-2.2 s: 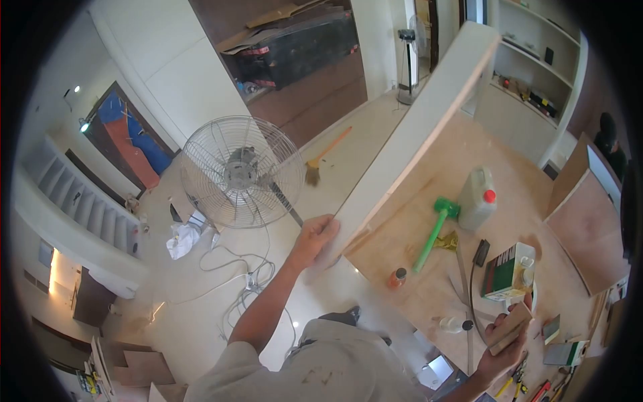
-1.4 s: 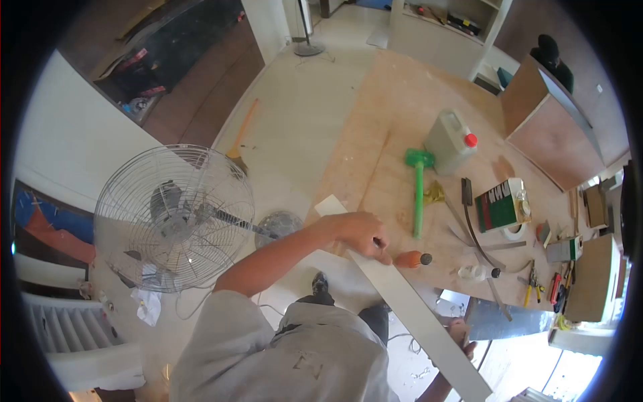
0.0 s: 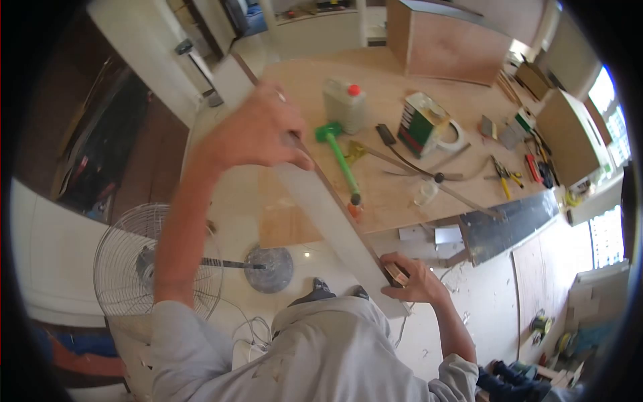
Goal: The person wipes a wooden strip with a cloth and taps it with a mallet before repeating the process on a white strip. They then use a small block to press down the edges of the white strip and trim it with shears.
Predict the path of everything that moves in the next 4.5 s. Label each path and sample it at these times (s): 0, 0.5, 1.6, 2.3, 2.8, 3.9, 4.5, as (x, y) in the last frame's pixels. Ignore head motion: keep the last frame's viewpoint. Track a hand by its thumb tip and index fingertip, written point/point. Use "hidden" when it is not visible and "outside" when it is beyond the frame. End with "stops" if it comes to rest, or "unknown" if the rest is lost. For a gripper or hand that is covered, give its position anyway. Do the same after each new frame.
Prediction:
white laminated wooden strip: (306, 189) (315, 167) (305, 163) (317, 208) (324, 214) (329, 208) (330, 207)
small wooden block with blade: (397, 273) (380, 269) (401, 177) (393, 236) (387, 267) (369, 253) (368, 253)
left hand: (305, 168)/(294, 139) (385, 184)/(303, 76) (290, 179)/(300, 154) (308, 217)/(326, 198) (312, 219)/(330, 205) (364, 238)/(383, 222) (365, 238)/(384, 221)
right hand: (384, 292)/(385, 262) (372, 269)/(380, 240) (387, 173)/(401, 167) (406, 183)/(429, 174) (402, 262)/(389, 259) (381, 246)/(375, 240) (382, 248)/(375, 242)

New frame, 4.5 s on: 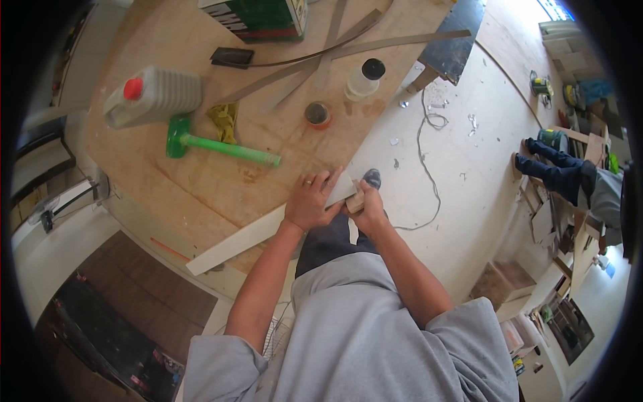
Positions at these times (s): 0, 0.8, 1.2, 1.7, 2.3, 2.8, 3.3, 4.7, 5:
white laminated wooden strip: (273, 222) (273, 222) (271, 222) (274, 224) (282, 224) (272, 221) (214, 282) (272, 234) (272, 226)
small wooden block with blade: (355, 201) (355, 203) (355, 203) (439, 231) (423, 225) (439, 228) (448, 212) (446, 241) (424, 225)
left hand: (340, 203)/(340, 168) (337, 202)/(342, 169) (337, 201)/(342, 169) (340, 202)/(342, 169) (325, 214)/(317, 181) (286, 231)/(258, 208) (110, 337)/(106, 317) (293, 239)/(296, 209) (295, 231)/(301, 207)
right hand: (363, 181)/(350, 180) (362, 183)/(350, 183) (362, 184)/(351, 186) (447, 218)/(437, 216) (435, 214)/(424, 214) (446, 216)/(439, 216) (453, 202)/(446, 206) (457, 232)/(451, 229) (435, 214)/(425, 212)

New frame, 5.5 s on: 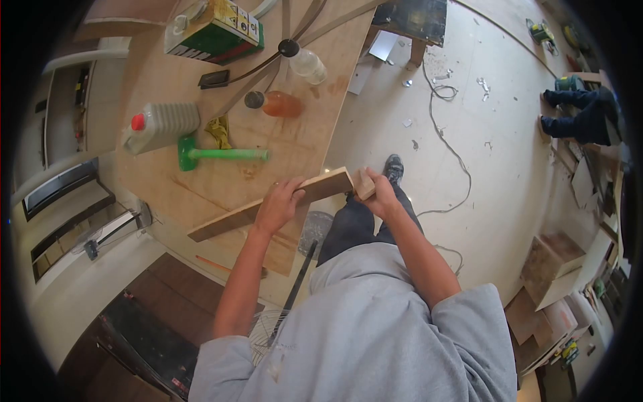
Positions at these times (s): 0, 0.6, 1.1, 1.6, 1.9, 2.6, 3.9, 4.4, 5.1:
white laminated wooden strip: (269, 205) (269, 201) (266, 201) (263, 201) (263, 200) (262, 204) (144, 357) (225, 311) (270, 299)
small wooden block with blade: (364, 184) (353, 192) (351, 195) (352, 196) (352, 197) (445, 199) (478, 179) (466, 159) (414, 266)
left hand: (303, 196)/(301, 181) (327, 195)/(323, 166) (327, 196)/(325, 165) (325, 197)/(325, 166) (325, 197)/(326, 165) (325, 196)/(324, 166) (135, 347)/(103, 363) outside/(118, 367) (159, 363)/(124, 332)
right hand: (368, 168)/(357, 172) (359, 176)/(347, 176) (361, 177)/(348, 176) (361, 179)/(350, 178) (360, 180)/(349, 179) (454, 183)/(448, 182) (476, 162)/(475, 168) (468, 143)/(460, 146) (419, 255)/(397, 243)

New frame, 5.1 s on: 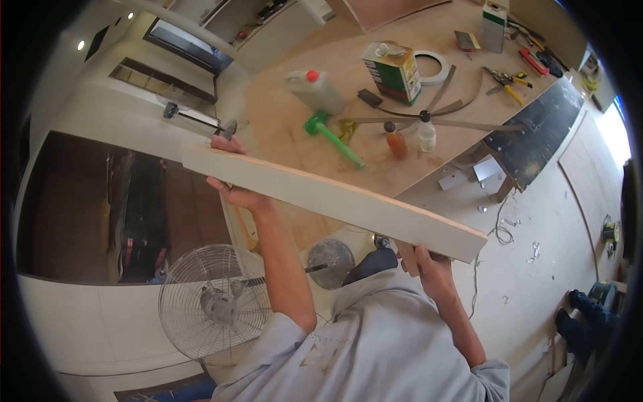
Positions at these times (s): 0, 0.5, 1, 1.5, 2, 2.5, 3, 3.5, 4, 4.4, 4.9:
white laminated wooden strip: (332, 200) (402, 213) (408, 171) (381, 174) (403, 145) (419, 180) (406, 183) (409, 178) (418, 175) stops
small wooden block with blade: (407, 257) (453, 238) (451, 195) (409, 179) (515, 235) (479, 273) (429, 250) (457, 209) (483, 151) stops
left hand: (206, 179)/(210, 144) (287, 222)/(292, 211) (331, 237)/(365, 238) (388, 207)/(379, 189) (391, 174)/(390, 162) (422, 175)/(424, 162) (416, 172)/(427, 158) (412, 173)/(427, 162) stops
right hand: (416, 245)/(407, 241) (462, 216)/(455, 211) (429, 190)/(421, 164) (387, 192)/(383, 164) (529, 227)/(531, 213) (492, 265)/(490, 262) (440, 242)/(441, 242) (470, 207)/(467, 202) (489, 148)/(495, 147) (484, 146)/(491, 145) (485, 147)/(489, 147)

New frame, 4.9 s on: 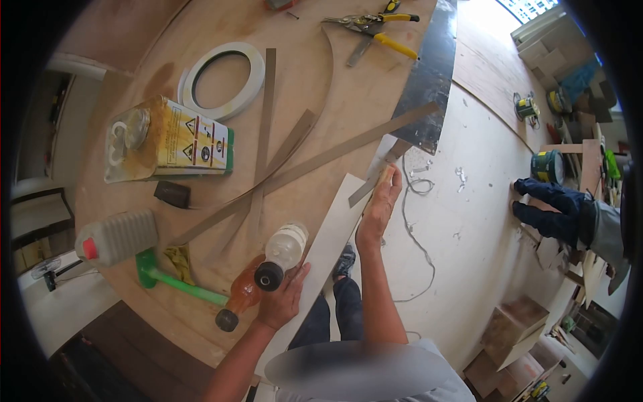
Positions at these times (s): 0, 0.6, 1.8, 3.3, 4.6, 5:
white laminated wooden strip: (309, 278) (310, 276) (301, 291) (289, 306) (286, 323) (282, 329)
small wooden block with blade: (380, 184) (375, 192) (354, 238) (325, 296) (308, 323) (301, 333)
left hand: (299, 287)/(307, 266) (294, 288)/(304, 270) (289, 285)/(300, 268) (297, 302)/(298, 272) (290, 288)/(305, 278) (289, 290)/(305, 279)
right hand: (389, 181)/(390, 166) (383, 192)/(389, 173) (359, 238)/(370, 215) (321, 302)/(335, 279) (305, 325)/(322, 304) (297, 336)/(314, 316)

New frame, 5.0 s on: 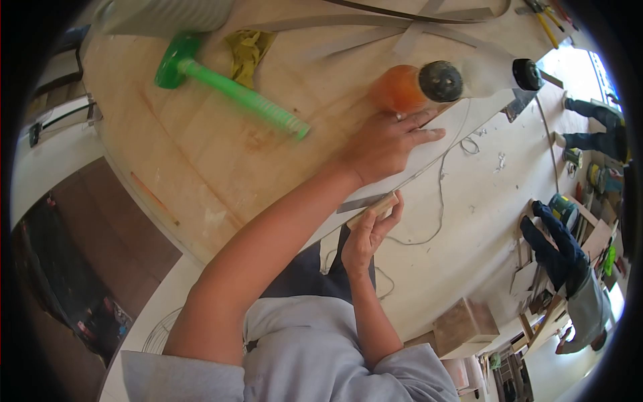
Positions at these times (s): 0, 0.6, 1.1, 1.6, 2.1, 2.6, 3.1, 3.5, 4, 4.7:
white laminated wooden strip: (362, 193) (355, 200) (348, 208) (344, 211) (347, 210) (350, 209) (355, 204) (395, 169) (397, 169) (511, 202)
small wooden block with blade: (373, 210) (335, 235) (323, 244) (315, 259) (320, 264) (324, 269) (328, 273) (458, 271) (484, 233) (513, 16)
left hand: (404, 141)/(439, 134) (410, 141)/(439, 135) (409, 140)/(440, 134) (410, 139)/(439, 136) (413, 139)/(438, 137) (413, 139)/(438, 136) (409, 141)/(438, 137) (429, 166)/(444, 133) (388, 188)/(421, 150) (461, 286)/(501, 238)
right hand: (371, 211)/(397, 194) (325, 238)/(358, 218) (302, 251)/(336, 232) (283, 265)/(316, 245) (275, 272)/(298, 255) (261, 283)/(282, 264) (312, 284)/(340, 263) (460, 268)/(466, 272) (479, 229)/(494, 232) (514, 13)/(507, 5)

